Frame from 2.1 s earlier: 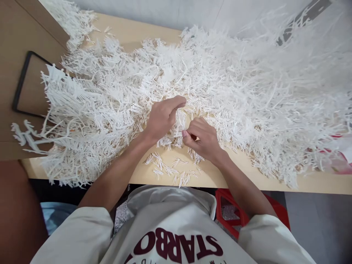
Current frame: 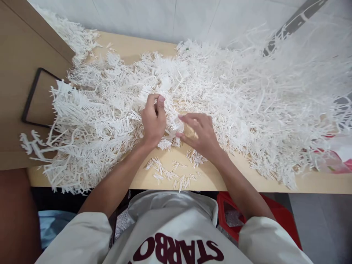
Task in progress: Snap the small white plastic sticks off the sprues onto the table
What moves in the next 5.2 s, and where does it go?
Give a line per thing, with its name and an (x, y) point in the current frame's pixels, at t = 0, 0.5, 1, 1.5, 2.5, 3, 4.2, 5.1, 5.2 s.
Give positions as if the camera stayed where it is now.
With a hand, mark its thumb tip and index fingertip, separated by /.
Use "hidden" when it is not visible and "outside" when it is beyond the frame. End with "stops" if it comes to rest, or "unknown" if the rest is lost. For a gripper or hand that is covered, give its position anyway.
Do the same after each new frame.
white plastic branched sprue: (171, 126) (184, 128) (187, 130) (188, 132) stops
left hand: (163, 101)/(166, 102) (181, 108)/(181, 97) (191, 119)/(188, 116) (187, 117)/(185, 120) (186, 119)/(186, 121) (187, 116)/(183, 125) (186, 122)/(187, 121) stops
right hand: (182, 130)/(181, 115) (195, 116)/(192, 112) (196, 115)/(195, 113) (190, 127)/(188, 131) (189, 126)/(193, 132) (186, 134)/(189, 141) (189, 121)/(190, 126) (193, 117)/(190, 128) (193, 119)/(191, 129)

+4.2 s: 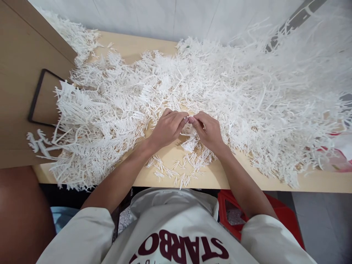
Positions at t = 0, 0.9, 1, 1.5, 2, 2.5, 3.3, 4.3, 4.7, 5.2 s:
white plastic branched sprue: (188, 132) (188, 133) (188, 133) (180, 123) (190, 131) (191, 130) (184, 129) (189, 133) (181, 126) (188, 131)
left hand: (187, 120)/(188, 120) (187, 121)/(190, 118) (187, 121)/(189, 118) (176, 105)/(175, 105) (189, 121)/(187, 119) (190, 120)/(191, 117) (184, 115)/(186, 115) (192, 120)/(181, 127) (180, 107)/(171, 116) (188, 122)/(186, 122)
right hand: (190, 120)/(191, 124) (193, 116)/(191, 126) (193, 118)/(192, 127) (172, 159)/(176, 161) (192, 122)/(190, 114) (195, 119)/(194, 118) (189, 124)/(189, 126) (194, 121)/(196, 128) (193, 124)/(192, 125) (190, 120)/(192, 126)

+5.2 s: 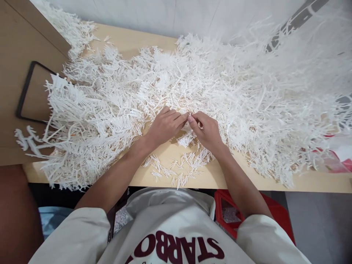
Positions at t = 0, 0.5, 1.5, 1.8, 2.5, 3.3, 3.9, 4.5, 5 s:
white plastic branched sprue: (186, 131) (188, 136) (186, 133) (186, 135) (177, 124) (171, 119) (193, 110) (193, 115) (181, 112)
left hand: (186, 121)/(184, 121) (190, 124)/(191, 122) (184, 123)/(189, 118) (186, 124)/(184, 125) (167, 94)/(172, 93) (138, 76)/(153, 95) (175, 106)/(178, 97) (183, 113)/(189, 106) (164, 93)/(170, 91)
right hand: (188, 119)/(191, 125) (191, 128)/(194, 135) (188, 122)/(190, 124) (189, 126)/(193, 132) (201, 116)/(197, 112) (187, 120)/(189, 118) (212, 114)/(236, 97) (192, 118)/(198, 106) (218, 108)/(220, 99)

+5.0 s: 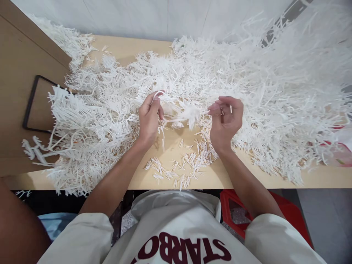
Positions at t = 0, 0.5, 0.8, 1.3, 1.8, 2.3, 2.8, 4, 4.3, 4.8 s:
white plastic branched sprue: (179, 114) (182, 119) (185, 113) (185, 114) (184, 116) (181, 116) (188, 121) (173, 107) (165, 111) (168, 115)
left hand: (161, 96)/(167, 93) (176, 104)/(174, 92) (174, 103)/(172, 95) (184, 115)/(181, 125) (174, 102)/(176, 121) (172, 100)/(172, 115) (167, 97)/(178, 106) unknown
right hand: (214, 107)/(216, 98) (190, 117)/(188, 111) (196, 115)/(203, 113) (195, 116)/(199, 105) (192, 115)/(192, 108) (189, 119)/(193, 102) (202, 118)/(208, 106) (192, 120)/(188, 116) (186, 130)/(184, 129) (191, 118)/(189, 117)

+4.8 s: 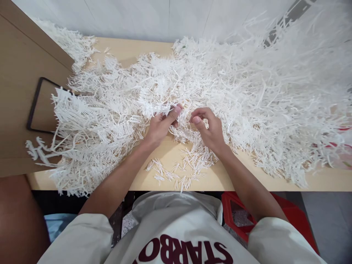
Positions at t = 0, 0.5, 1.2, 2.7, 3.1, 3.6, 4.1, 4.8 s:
white plastic branched sprue: (169, 116) (175, 120) (177, 123) (174, 125) (176, 127) (167, 119) (177, 128) (168, 119)
left hand: (178, 109)/(180, 110) (190, 119)/(185, 119) (184, 120)/(185, 124) (184, 111)/(183, 118) (190, 118)/(185, 122) (175, 104)/(173, 114) (185, 116)/(184, 119) (174, 108)/(170, 118)
right hand: (192, 119)/(190, 118) (187, 125)/(190, 130) (187, 129)/(195, 138) (200, 113)/(196, 109) (186, 125)/(188, 129) (168, 169)/(174, 168) (183, 124)/(185, 123) (177, 150)/(185, 157)

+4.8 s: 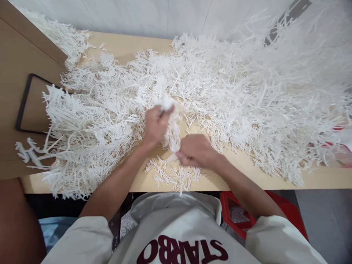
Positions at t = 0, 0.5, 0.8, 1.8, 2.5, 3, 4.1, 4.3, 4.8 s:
white plastic branched sprue: (168, 119) (175, 129) (175, 127) (157, 112) (172, 127) (178, 130) (174, 130) (173, 129) (164, 123)
left hand: (174, 108)/(170, 118) (188, 118)/(186, 126) (187, 116)/(186, 111) (160, 95)/(162, 109) (184, 110)/(182, 124) (190, 114)/(180, 129) (186, 110)/(184, 123) (186, 111)/(181, 123) (176, 102)/(173, 119)
right hand: (177, 151)/(185, 158) (184, 123)/(183, 125) (184, 124)/(184, 121) (174, 153)/(181, 157) (181, 126)/(184, 124) (185, 129)/(190, 137) (181, 127)/(184, 129) (182, 128)/(186, 134) (200, 116)/(199, 109)

